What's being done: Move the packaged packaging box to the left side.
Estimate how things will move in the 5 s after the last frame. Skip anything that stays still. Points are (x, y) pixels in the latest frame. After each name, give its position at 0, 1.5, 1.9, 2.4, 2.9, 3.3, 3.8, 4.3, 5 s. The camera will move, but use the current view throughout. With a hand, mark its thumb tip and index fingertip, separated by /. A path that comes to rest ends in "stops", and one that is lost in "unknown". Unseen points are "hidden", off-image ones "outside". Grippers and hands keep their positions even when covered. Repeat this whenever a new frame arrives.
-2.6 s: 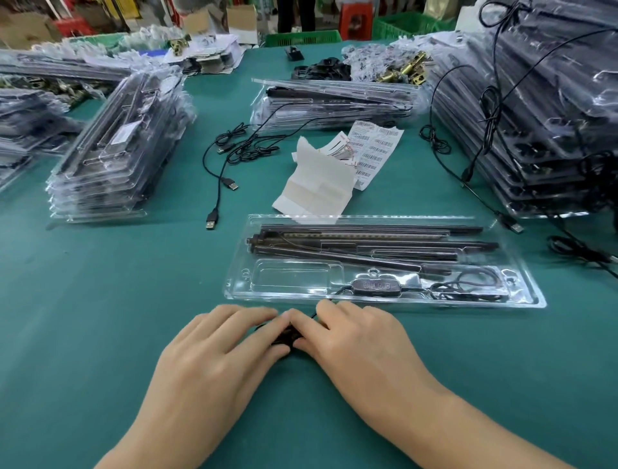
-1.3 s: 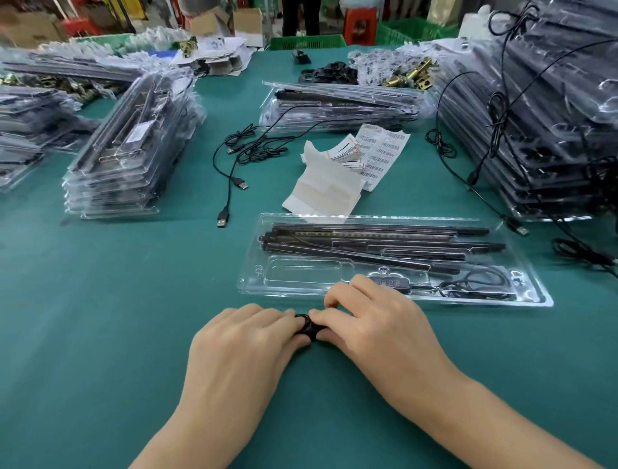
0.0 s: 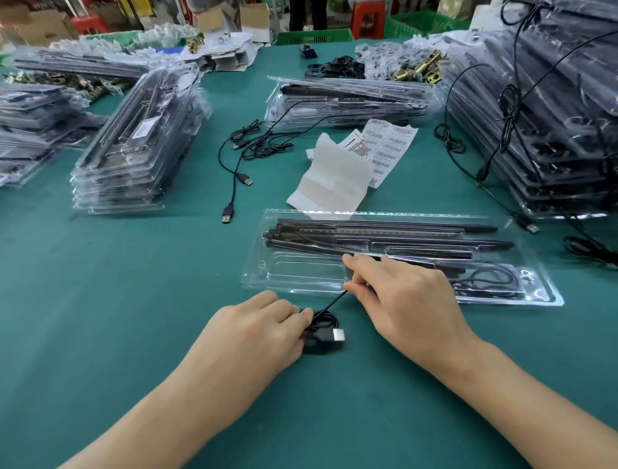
coiled black USB cable: (317, 329) (299, 305) (288, 303) (291, 321) (292, 316) (286, 311) (282, 319) (283, 308) (288, 291)
left hand: (298, 330)/(298, 329) (295, 309)/(299, 306) (288, 301)/(301, 298) (302, 345)/(299, 309) (306, 319)/(300, 303) (291, 310)/(302, 317) (263, 288)/(271, 271) (275, 277)/(283, 266) (277, 265)/(267, 261)
right hand: (355, 275)/(359, 273) (330, 293)/(325, 301) (315, 286)/(324, 305) (325, 291)/(323, 307) (332, 296)/(324, 313) (310, 300)/(319, 310) (335, 292)/(322, 303) (325, 278)/(325, 295) (335, 266)/(337, 288)

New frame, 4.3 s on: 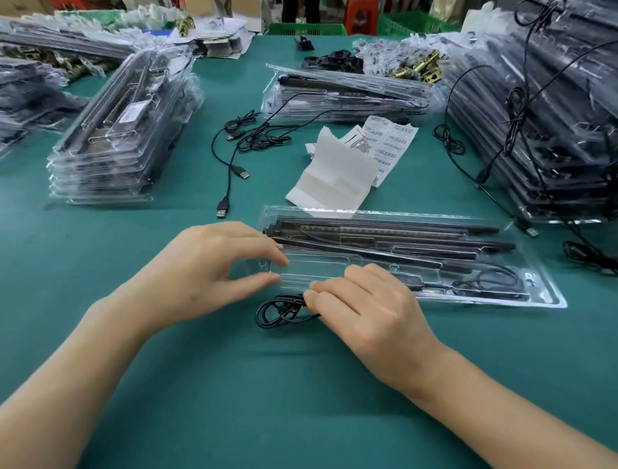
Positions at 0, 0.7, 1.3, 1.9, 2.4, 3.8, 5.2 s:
clear plastic lamp packaging tray: (398, 257) (398, 248) (396, 250) (399, 249) (398, 250) (400, 248) (397, 245)
coiled black USB cable: (286, 310) (291, 292) (290, 301) (288, 295) (288, 294) (297, 290) (293, 288)
left hand: (279, 278)/(285, 266) (281, 265)/(270, 260) (284, 270)/(264, 257) (286, 266)/(264, 248) (286, 265)/(271, 253) (250, 279)/(262, 268) (277, 295)/(255, 280)
right hand: (330, 280)/(330, 297) (340, 267)/(344, 290) (333, 269)/(332, 287) (319, 268)/(328, 279) (319, 272)/(331, 282) (328, 269)/(336, 282) (314, 282)/(327, 279)

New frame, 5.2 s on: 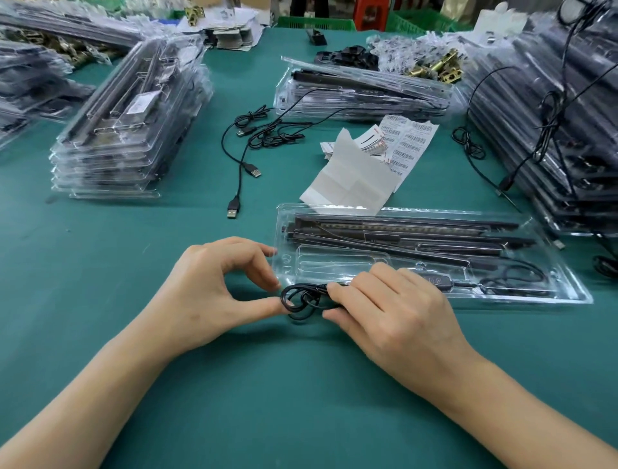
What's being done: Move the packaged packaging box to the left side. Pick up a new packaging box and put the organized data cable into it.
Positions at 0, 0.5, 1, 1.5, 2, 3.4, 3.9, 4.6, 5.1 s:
clear plastic lamp packaging tray: (419, 254) (420, 254) (423, 254) (424, 255) (421, 256) (422, 255) (422, 254) (422, 259) (408, 265)
coiled black USB cable: (311, 299) (310, 279) (313, 273) (321, 268) (327, 269) (328, 272) (327, 272) (331, 278) (331, 278)
left hand: (294, 307)/(270, 288) (295, 307)/(269, 287) (295, 280)/(280, 267) (301, 264)/(289, 261) (304, 266)/(300, 258) (331, 355)/(322, 296) (353, 350)/(333, 296) (368, 168)/(388, 133) (355, 159)/(339, 134)
right hand: (332, 293)/(345, 289) (336, 283)/(353, 292) (339, 284)/(343, 264) (349, 286)/(350, 259) (369, 283)/(362, 281) (363, 280)/(368, 289) (364, 282)/(369, 291) (357, 295)/(364, 296) (400, 240)/(398, 238)

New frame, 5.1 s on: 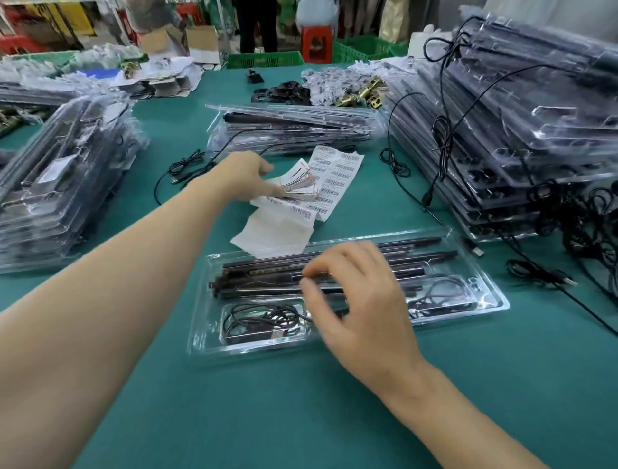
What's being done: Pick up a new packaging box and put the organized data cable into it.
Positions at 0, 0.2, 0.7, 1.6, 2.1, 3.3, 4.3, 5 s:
small white instruction card: hidden hidden (284, 191) (286, 190) (285, 188) (287, 186) (249, 188) (298, 404)
banded stack of instruction cards: (295, 182) (292, 182) (292, 194) (302, 193) (305, 192) (305, 190) (311, 194) (311, 194)
left hand: (284, 194)/(269, 170) (283, 196)/(273, 176) (289, 203)/(291, 180) (265, 186)/(280, 190) (258, 171)/(268, 176) (267, 174)/(266, 178) (239, 183)/(232, 174) (229, 366)/(245, 329)
right hand: (309, 278)/(309, 275) (318, 192)/(319, 183) (288, 201)/(300, 183) (298, 196)/(303, 194) (295, 199)/(298, 190) (296, 199)/(301, 175) (298, 194)/(292, 160) (322, 375)/(318, 362)

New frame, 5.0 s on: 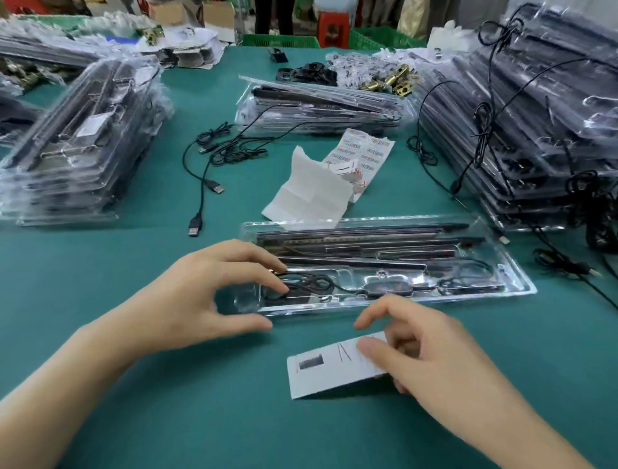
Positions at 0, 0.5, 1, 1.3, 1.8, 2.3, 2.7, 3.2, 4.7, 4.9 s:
small white instruction card: (338, 365) (322, 359) (303, 351) (312, 364) (307, 342) (308, 343) (305, 333) (303, 339) (307, 383) (304, 385)
left hand: (274, 324)/(287, 291) (270, 303)/(268, 299) (264, 296)/(252, 306) (265, 297)/(254, 306) (270, 300)/(272, 298) (270, 299)/(273, 297) (271, 297)/(271, 296) (266, 315)/(244, 296) (243, 351)/(265, 300) (249, 358)/(272, 302)
right hand: (361, 339)/(358, 326) (341, 368)/(351, 348) (338, 355)/(328, 332) (318, 358)/(320, 372) (312, 346)/(283, 331) (316, 350)/(286, 343) (314, 333)/(288, 320) (308, 326)/(288, 332) (320, 375)/(326, 390) (316, 383)/(327, 397)

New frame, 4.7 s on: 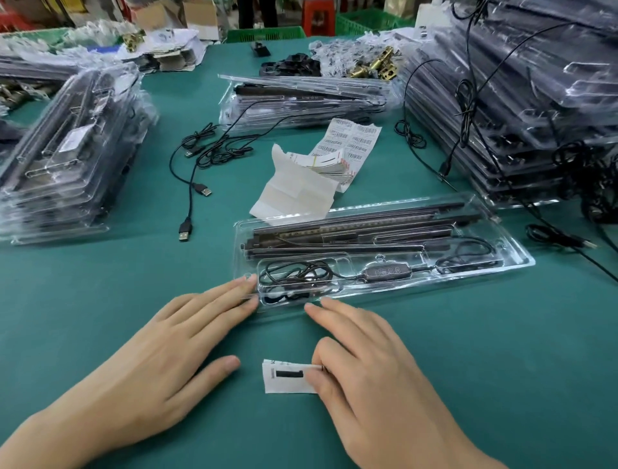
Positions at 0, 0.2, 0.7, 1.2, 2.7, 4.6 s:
small white instruction card: (299, 377) (297, 379) (294, 372) (292, 372) (328, 334) (285, 296)
left hand: (236, 351)/(256, 298) (242, 357)/(262, 300) (263, 348)/(269, 289) (258, 346)/(269, 289) (260, 343)/(286, 294) unknown
right hand: (311, 369)/(319, 382) (308, 376)/(321, 389) (308, 364)/(320, 376) (306, 363)/(319, 373) (331, 314)/(337, 340) (270, 307)/(268, 310)

